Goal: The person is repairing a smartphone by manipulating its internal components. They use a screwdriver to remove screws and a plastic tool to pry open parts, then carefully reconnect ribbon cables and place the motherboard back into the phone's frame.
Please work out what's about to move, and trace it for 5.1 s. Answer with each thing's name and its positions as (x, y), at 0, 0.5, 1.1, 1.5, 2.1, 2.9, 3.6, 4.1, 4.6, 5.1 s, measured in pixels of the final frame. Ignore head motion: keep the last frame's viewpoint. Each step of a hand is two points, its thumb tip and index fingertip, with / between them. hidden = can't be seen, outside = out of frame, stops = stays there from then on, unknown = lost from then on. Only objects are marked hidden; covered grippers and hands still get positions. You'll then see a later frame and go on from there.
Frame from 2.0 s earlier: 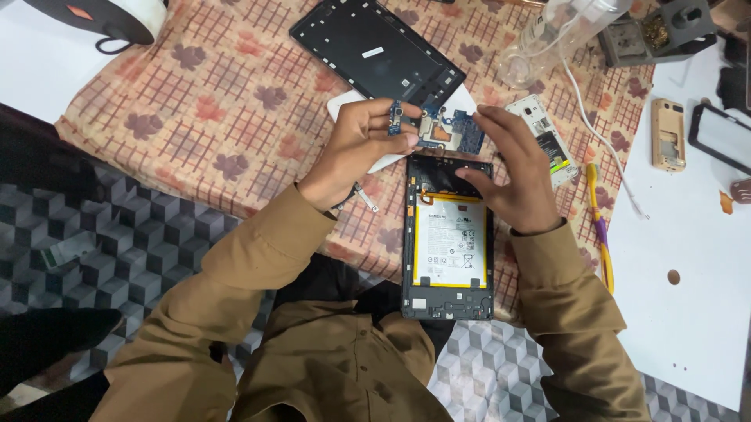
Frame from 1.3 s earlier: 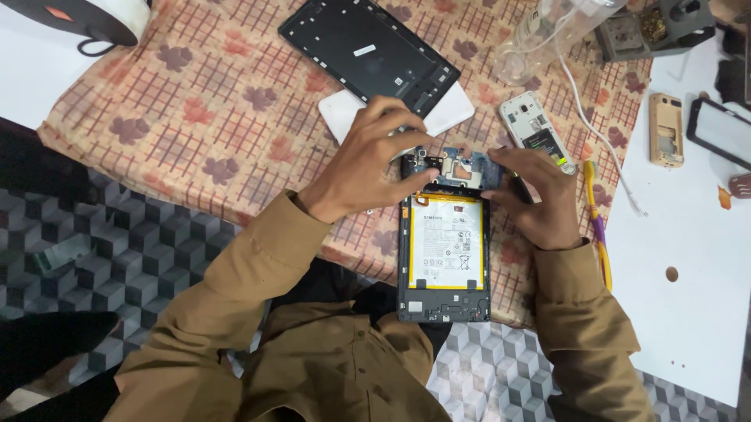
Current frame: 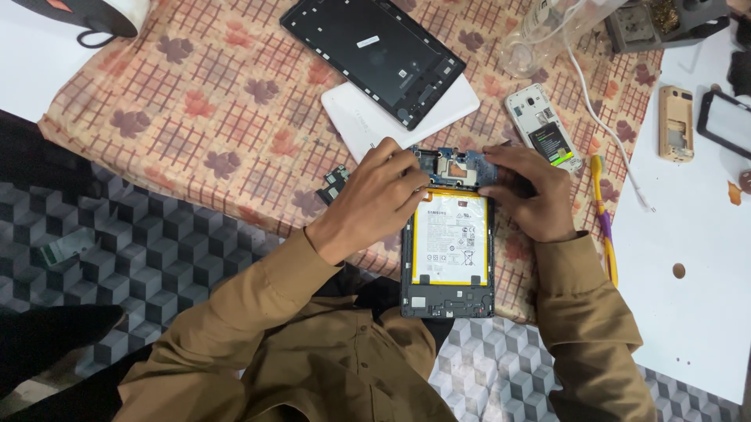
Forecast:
left hand: (421, 193)/(421, 185) (411, 180)/(413, 160) (411, 183)/(414, 164) (407, 177)/(413, 150) (414, 190)/(417, 159) (426, 195)/(415, 163) (422, 197)/(416, 165) (432, 216)/(435, 178) (435, 217)/(435, 179) (442, 220)/(440, 178)
right hand: (483, 193)/(489, 157) (479, 197)/(484, 164) (484, 193)/(481, 172) (486, 191)/(482, 170) (482, 183)/(472, 163) (473, 179)/(451, 157) (461, 173)/(455, 153) (460, 177)/(456, 158) (485, 201)/(486, 190) (471, 180)/(461, 158)

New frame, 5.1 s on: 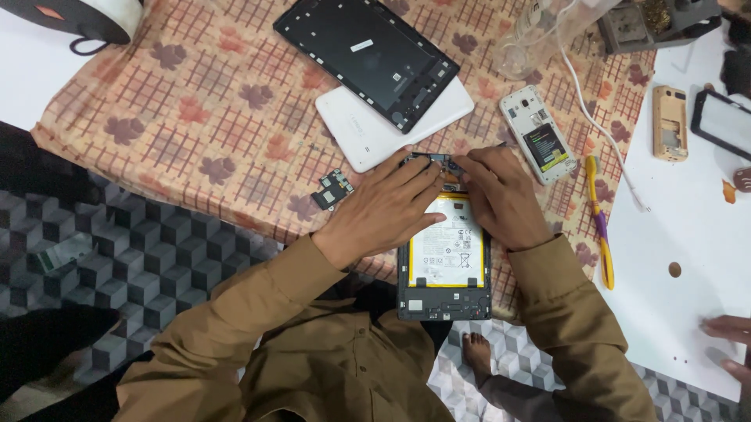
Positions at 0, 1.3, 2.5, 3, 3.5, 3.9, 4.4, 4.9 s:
left hand: (440, 222)/(437, 180) (440, 219)/(441, 177) (427, 207)/(438, 182) stops
right hand: (469, 181)/(458, 160) (457, 154)/(451, 146) (470, 220)/(451, 192) (471, 221)/(449, 190) (469, 215)/(451, 192) (472, 207)/(455, 187) stops

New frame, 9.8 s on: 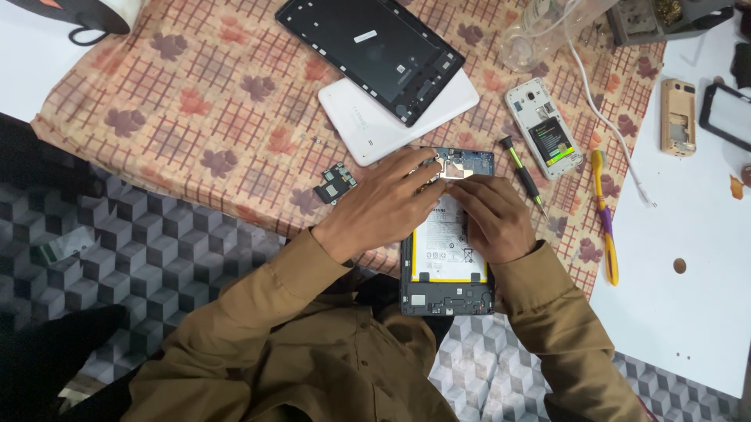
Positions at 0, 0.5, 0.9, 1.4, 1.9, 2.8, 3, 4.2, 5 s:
small black cover with metal bracket: (336, 183) (336, 183) (336, 183) (336, 183) (336, 183) (336, 183) (336, 183) (341, 187) (432, 160)
left hand: (434, 201)/(437, 183) (428, 202)/(432, 188) (432, 203)/(434, 188) (429, 202)/(441, 181) (431, 203)/(435, 187) (432, 204)/(438, 182) (432, 202)/(436, 184) (330, 211)/(335, 180) (423, 172)/(438, 145)
right hand: (471, 204)/(453, 184) (470, 197)/(452, 175) (475, 196)/(456, 165) (478, 183)/(471, 159) (461, 184)/(458, 161) (474, 206)/(454, 183) (473, 204)/(454, 184) (476, 205)/(458, 187) (497, 191)/(494, 176)

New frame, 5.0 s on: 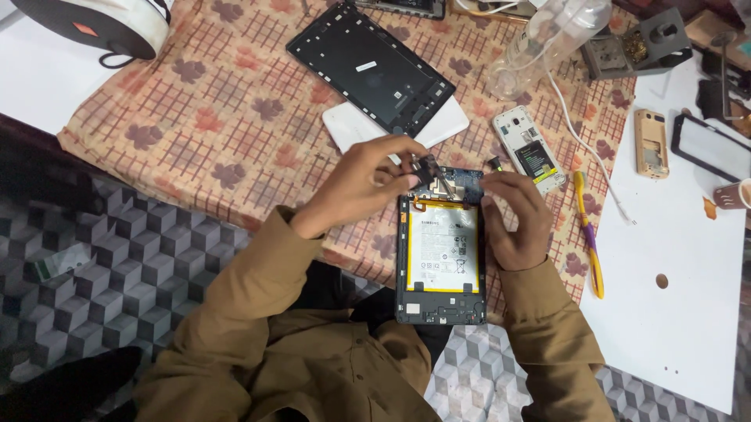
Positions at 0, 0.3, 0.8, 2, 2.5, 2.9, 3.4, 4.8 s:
blue motherboard: (449, 184) (449, 184) (449, 184) (449, 184) (449, 184) (449, 184) (449, 184) (427, 175)
small black cover with metal bracket: (425, 171) (451, 183) (469, 176) (425, 174) (426, 169) (463, 169) (475, 169) (468, 167)
left hand: (417, 182)/(430, 156) (445, 181)/(474, 162) (454, 177)/(474, 134) (406, 190)/(413, 156) (410, 211)/(411, 197) (407, 208)/(411, 186) (408, 204)/(412, 183) (411, 218)/(408, 183)
right hand: (487, 200)/(483, 185) (475, 202)/(475, 177) (478, 192)/(487, 172) (447, 175)/(437, 153) (446, 167)/(432, 149) (483, 172)/(476, 157) (495, 172)/(494, 157) (438, 199)/(427, 186)

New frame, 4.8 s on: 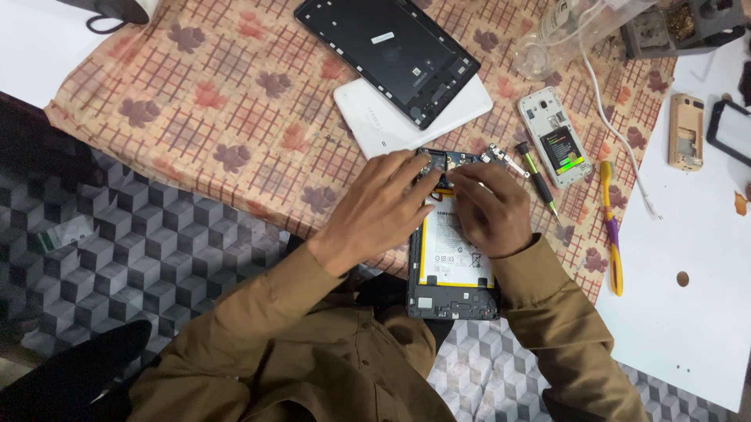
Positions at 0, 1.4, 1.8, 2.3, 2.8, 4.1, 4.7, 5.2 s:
left hand: (431, 208)/(431, 171) (420, 228)/(430, 204) (431, 233)/(431, 204) (425, 234)/(433, 216) (421, 237)/(432, 219) (421, 238)/(429, 221) (423, 235)/(428, 224) (429, 169)/(436, 162)
right hand: (461, 190)/(451, 176) (455, 198)/(437, 180) (454, 194)/(440, 176) (444, 192)/(443, 182) (444, 188)/(438, 176) (457, 201)/(438, 185) (439, 214)/(433, 183) (457, 203)/(439, 187)

